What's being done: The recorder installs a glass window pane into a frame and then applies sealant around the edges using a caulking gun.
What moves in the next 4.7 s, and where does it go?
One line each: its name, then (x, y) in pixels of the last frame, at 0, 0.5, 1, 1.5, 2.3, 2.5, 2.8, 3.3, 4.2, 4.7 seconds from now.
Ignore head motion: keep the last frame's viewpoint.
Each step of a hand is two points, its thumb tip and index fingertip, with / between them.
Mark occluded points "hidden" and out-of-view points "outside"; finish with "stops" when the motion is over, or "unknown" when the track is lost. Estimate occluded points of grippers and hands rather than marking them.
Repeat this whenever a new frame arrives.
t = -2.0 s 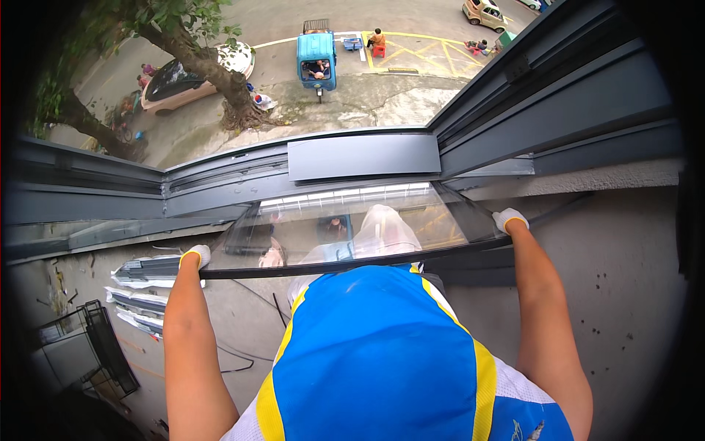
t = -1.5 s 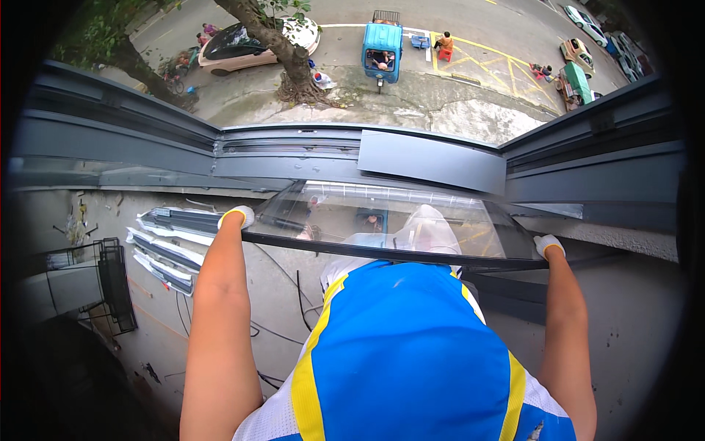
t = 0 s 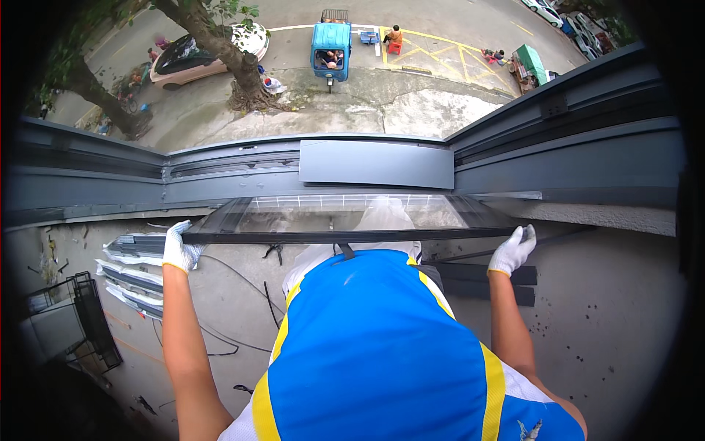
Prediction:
glass window pane: (352, 217) (335, 211) (315, 202) (315, 200) (356, 189) (364, 187) (375, 185) (379, 179) (366, 176) (364, 183)
dark grey trim strip: (479, 273) (479, 273) (479, 273) (479, 273) (479, 273) (479, 273) (479, 273) (479, 273) (460, 291) (427, 298)
left hand: (185, 218)/(195, 219) (164, 210)/(186, 205) (213, 199)/(225, 192) (235, 177)/(238, 172) (267, 197)/(267, 194) (300, 190)/(297, 187) (287, 173)/(277, 178) (276, 162)/(277, 162) (284, 161)/(283, 163) (306, 176)/(296, 187)
right hand: (522, 228)/(530, 226) (424, 209)/(409, 206) (425, 191)/(415, 189) (437, 169)/(430, 169) (425, 175)/(428, 175) (408, 181)/(418, 172) (436, 230)/(446, 228) (506, 264)/(510, 260) (444, 288)/(447, 285) (451, 314)/(452, 313)

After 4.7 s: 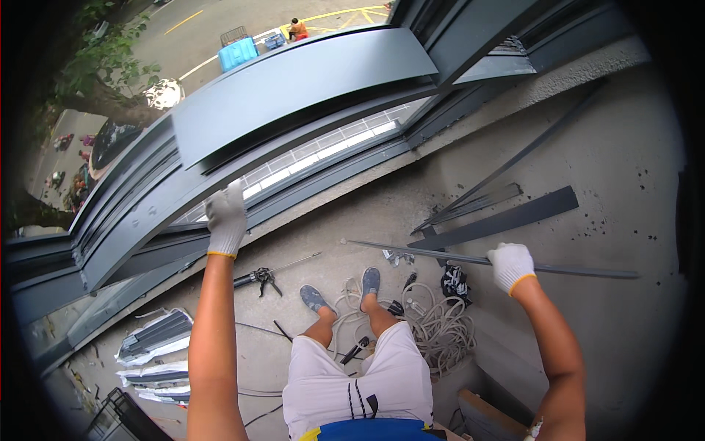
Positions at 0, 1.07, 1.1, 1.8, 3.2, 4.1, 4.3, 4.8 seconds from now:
glass window pane: (314, 154) (239, 186) (234, 187) (266, 66) stops
dark grey trim strip: (487, 261) (188, 249) (190, 247) (227, 184) (300, 74) (271, 63) (268, 61) (261, 63)
left hand: (237, 180)/(235, 201) (238, 198)/(230, 184) (236, 198)/(230, 186) (223, 188)/(208, 166) (118, 209)/(152, 146) (121, 223)/(153, 170) (120, 214)/(150, 171) (123, 207)/(153, 175)
right hand: (497, 262)/(497, 260) (447, 190)/(432, 167) (438, 181)/(423, 158) (389, 131)/(366, 116) (447, 80)/(458, 84) (478, 32)/(463, 21) (477, 29)/(467, 24) (483, 32)/(469, 26)

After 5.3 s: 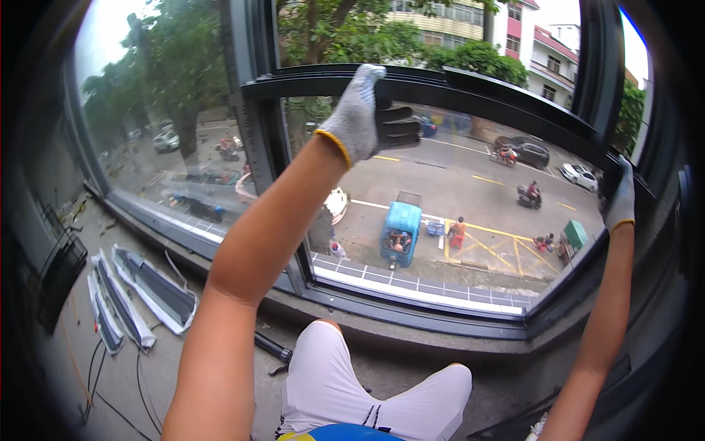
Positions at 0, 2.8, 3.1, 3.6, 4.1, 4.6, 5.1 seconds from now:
black caulking gun: (268, 345) (268, 345) (260, 339) (254, 336) (265, 319) (389, 357) (528, 386)
left hand: (381, 68)/(407, 91) (305, 272)/(303, 275) (271, 332)/(253, 343) (259, 331)/(254, 340) (243, 305)/(258, 310) (363, 307)/(390, 310) (543, 329)/(539, 343)

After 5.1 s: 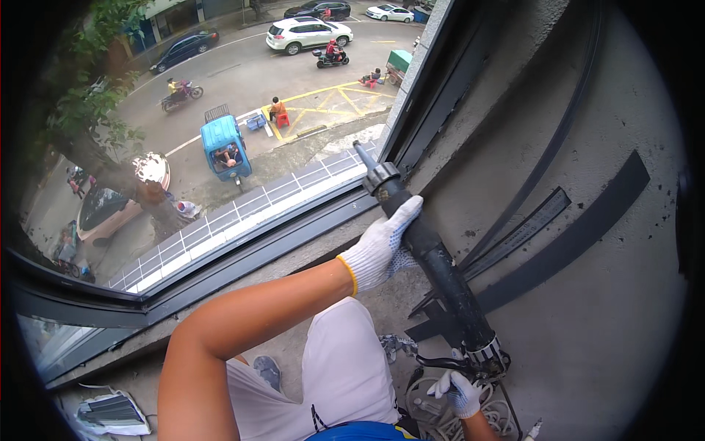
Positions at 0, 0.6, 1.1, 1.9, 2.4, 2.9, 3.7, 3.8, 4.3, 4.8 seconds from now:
black caulking gun: (438, 265) (482, 238) (464, 224) (455, 225) (457, 223) (457, 224) (457, 225) (456, 226) (452, 227) (450, 228)
left hand: (413, 201)/(418, 217) (454, 171)/(456, 187) (451, 160)/(452, 172) (444, 160)/(443, 169) (437, 157)/(448, 166) (443, 161)/(449, 171) (443, 163)/(449, 172) (443, 163)/(448, 172) (440, 164)/(445, 174) (437, 167)/(443, 177)
right hand: (456, 373)/(443, 379) (487, 371)/(481, 353) (470, 353)/(473, 324) (472, 335)/(460, 308) (476, 340)/(464, 310) (478, 335)/(462, 309) (479, 335)/(463, 309) (478, 335)/(462, 309) (477, 335)/(461, 309) (473, 335)/(457, 313)

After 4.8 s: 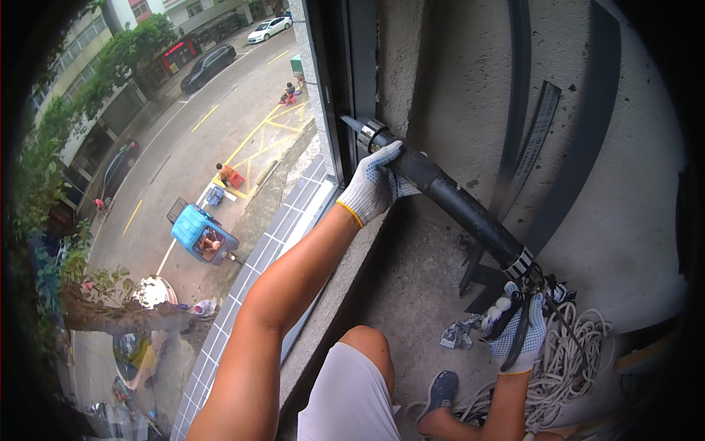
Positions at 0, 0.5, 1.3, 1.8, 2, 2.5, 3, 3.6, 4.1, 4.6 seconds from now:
black caulking gun: (453, 198) (450, 203) (446, 206) (444, 210) (443, 212) (441, 217) (440, 220) (436, 224) (432, 227) (431, 231)
right hand: (540, 295)/(512, 284) (536, 296)/(510, 289) (534, 295)/(505, 285) (528, 295)/(501, 289) (526, 297)/(500, 291) (523, 299)/(498, 295) (521, 299)/(494, 290) (515, 301)/(489, 299) (510, 305)/(485, 305) (507, 306)/(481, 297)

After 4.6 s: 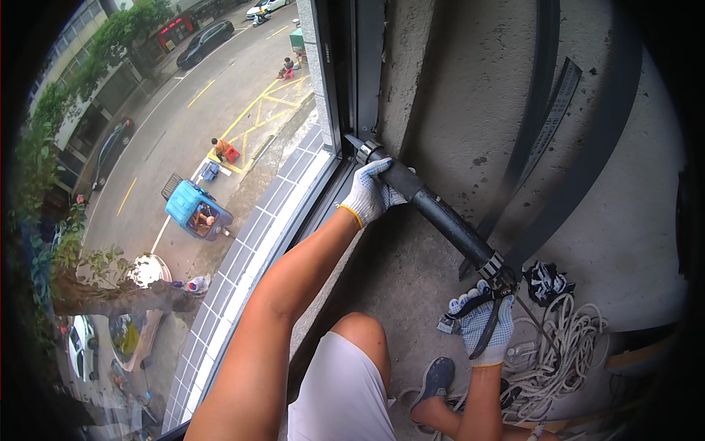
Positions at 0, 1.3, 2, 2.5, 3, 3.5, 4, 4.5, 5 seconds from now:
black caulking gun: (435, 208) (429, 215) (426, 219) (424, 220) (423, 218) (421, 220) (424, 214) stops
left hand: (389, 160)/(403, 164) (386, 170)/(399, 174) (383, 174)/(396, 178) (384, 174)/(397, 179) (381, 171)/(396, 178) (384, 169)/(392, 182) (389, 162)/(392, 178) stops
right hand: (513, 295)/(485, 283) (505, 297)/(479, 293) (502, 298)/(475, 296) (500, 298)/(472, 287) (506, 297)/(469, 287) (506, 307)/(474, 297) (481, 309)/(473, 289) (491, 296)/(478, 278) (506, 287)/(481, 285)

